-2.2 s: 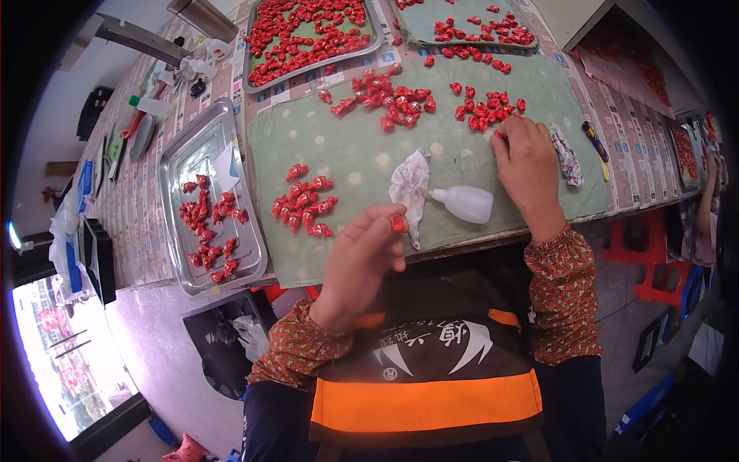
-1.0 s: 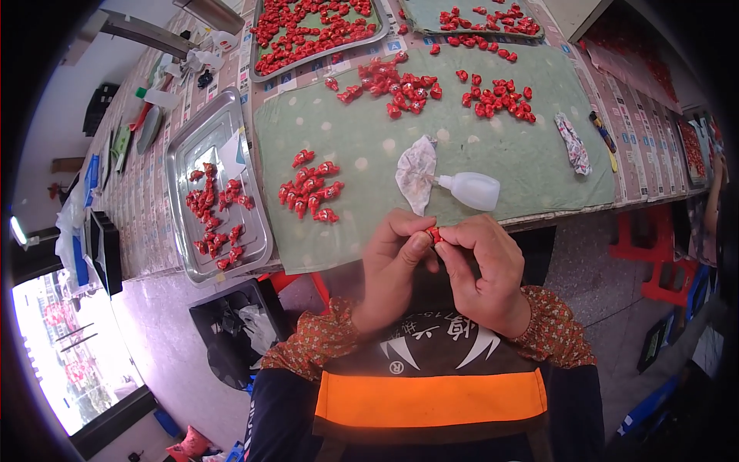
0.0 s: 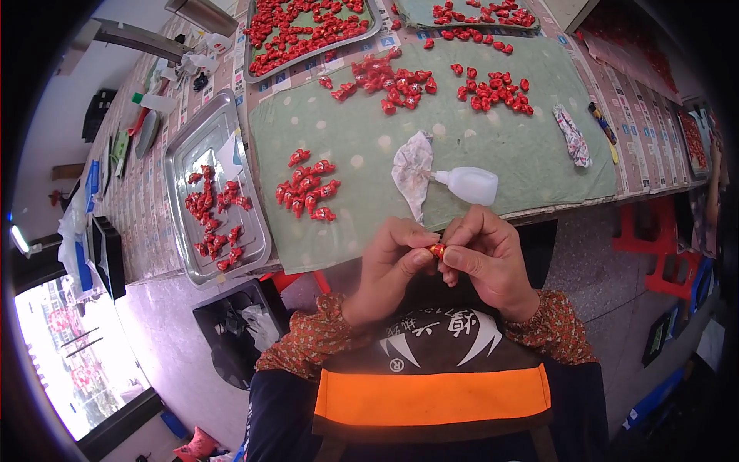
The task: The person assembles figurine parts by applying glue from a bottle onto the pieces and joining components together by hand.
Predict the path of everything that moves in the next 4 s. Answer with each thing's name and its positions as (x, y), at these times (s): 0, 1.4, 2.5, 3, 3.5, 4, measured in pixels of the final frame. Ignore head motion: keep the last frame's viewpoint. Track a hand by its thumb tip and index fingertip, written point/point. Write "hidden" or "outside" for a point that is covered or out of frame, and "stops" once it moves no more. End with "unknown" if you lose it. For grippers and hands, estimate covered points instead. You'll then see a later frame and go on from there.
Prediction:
red figurine body: (434, 249) (441, 258) (435, 250) (407, 229) (343, 196) hidden
small red figurine piece: (441, 251) (449, 257) (442, 249) (421, 232) (353, 195) hidden
left hand: (422, 254)/(426, 239) (437, 259)/(442, 251) (432, 257)/(434, 242) (406, 237)/(404, 222) (334, 197)/(329, 185) (386, 114)/(389, 100)
right hand: (452, 253)/(457, 249) (458, 255)/(466, 249) (454, 243)/(462, 240) (443, 232)/(441, 229) (464, 230)/(461, 223) (562, 348)/(564, 334)

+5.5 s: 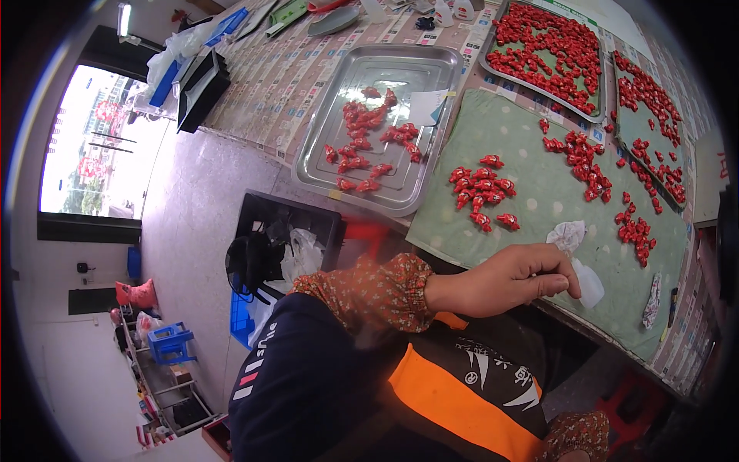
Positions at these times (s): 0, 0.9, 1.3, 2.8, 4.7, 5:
white plastic glue bottle: (587, 284) (587, 284) (587, 284) (564, 348) hidden (548, 346)
left hand: (563, 291)/(566, 294) (533, 296)/(541, 290) (531, 288)/(541, 285) (527, 269)/(533, 277) (527, 277)/(529, 283) (525, 277)/(530, 275)

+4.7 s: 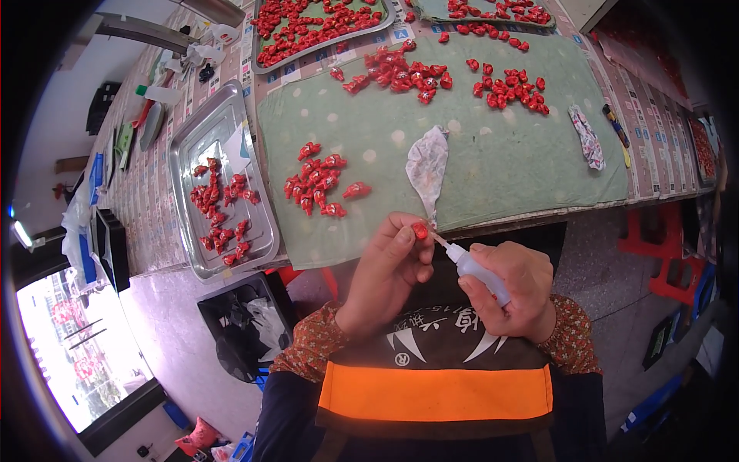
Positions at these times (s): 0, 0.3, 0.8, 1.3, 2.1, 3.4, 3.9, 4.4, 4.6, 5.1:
white plastic glue bottle: hidden (480, 277) (480, 277) (490, 269) (485, 173) stops
red figurine body: (420, 231) (418, 230) (415, 229) (412, 228) (408, 219) (419, 217) (419, 214) (422, 211) (423, 212) (434, 222)
small red figurine piece: hidden hidden hidden hidden hidden (513, 127) (500, 130) (501, 127) (498, 139) (441, 226)
left hand: (406, 229)/(416, 230) (404, 231)/(413, 222) (404, 231)/(410, 216) (397, 226)/(411, 218) (390, 214)/(406, 210) (404, 208)/(417, 207) (403, 208)/(418, 207) (406, 207)/(421, 204) (406, 209)/(423, 204) (421, 223)/(430, 215)

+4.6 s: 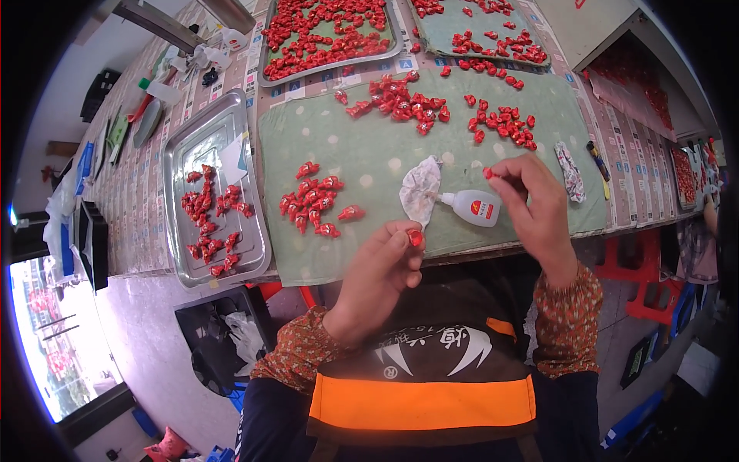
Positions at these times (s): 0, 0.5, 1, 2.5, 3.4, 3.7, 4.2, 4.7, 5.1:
red figurine body: (415, 238) (426, 248) (428, 254) (438, 277) (432, 275) (430, 274) (393, 251) (329, 209) hidden
small red figurine piece: (490, 173) (433, 251) (434, 256) (443, 278) (438, 276) (436, 275) (406, 250) (340, 210) hidden
left hand: (399, 234)/(415, 230) (413, 248)/(421, 240) (418, 259)/(421, 248) (427, 284)/(432, 271) (424, 282)/(424, 270) (424, 282)/(425, 269) (393, 257)/(397, 243) (328, 208)/(322, 199) (351, 135)/(352, 118)
right hand: (498, 185)/(502, 175) (445, 263)/(451, 253) (441, 266)/(449, 259) (451, 275)/(458, 274) (448, 270)/(454, 271) (444, 269)/(451, 270) (419, 248)/(417, 248) (426, 240)/(418, 238) (453, 239)/(446, 234)

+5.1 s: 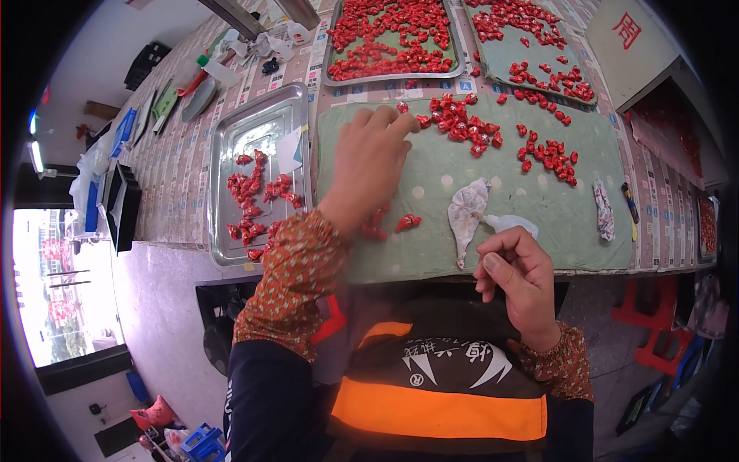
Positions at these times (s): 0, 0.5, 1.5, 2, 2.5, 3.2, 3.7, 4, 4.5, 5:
white plastic glue bottle: (515, 225) (514, 229) (523, 268) (518, 298) (514, 299) (510, 303) stops
red figurine body: (421, 121) (416, 125) (451, 244) (448, 254) (454, 252) (454, 258) (457, 261) stops
left hand: (407, 146)/(411, 131) (416, 133)/(413, 124) (435, 235)/(455, 236) (433, 236)/(447, 255) (439, 240)/(454, 245) (438, 250)/(455, 255) (440, 254)/(458, 257) stops
right hand: (492, 258)/(486, 252) (522, 250)/(526, 237) (511, 276)/(527, 244) (499, 302)/(516, 277) (495, 303)/(511, 279) (491, 307)/(508, 286) unknown

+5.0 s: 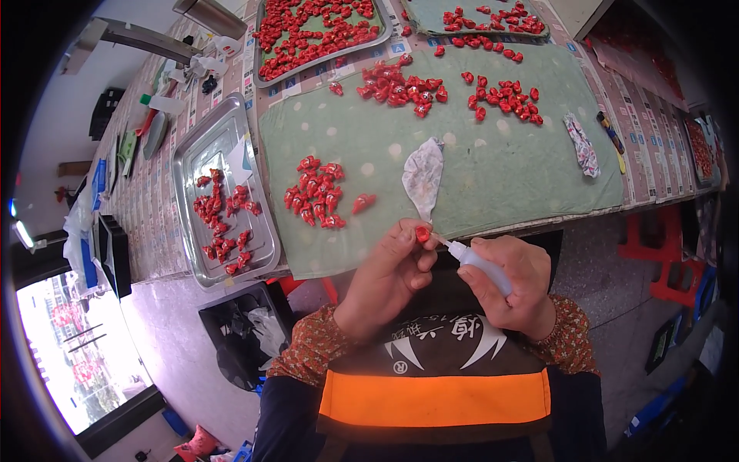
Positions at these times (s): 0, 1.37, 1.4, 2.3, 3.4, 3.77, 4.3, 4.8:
white plastic glue bottle: (482, 268) (501, 243) (501, 235) (476, 183) stops
red figurine body: (423, 234) (409, 221) (406, 220) (374, 213) (409, 212) (411, 216) (420, 221) (429, 227)
small red figurine piece: (537, 120) (537, 120) (537, 120) hidden (534, 122) (536, 133) (529, 144) (444, 231)
left hand: (405, 230)/(422, 233) (394, 217)/(409, 210) (390, 216)/(404, 208) (358, 207)/(371, 204) (389, 200)/(405, 205) (391, 204)/(407, 207) (400, 210)/(418, 212) (411, 220)/(431, 218)
right hand: (466, 270)/(478, 249) (477, 252)/(492, 226) (479, 245)/(494, 219) (487, 159)/(501, 146) (539, 129)/(544, 122) (534, 142)/(541, 129) (534, 154)/(541, 150) (463, 238)/(465, 229)

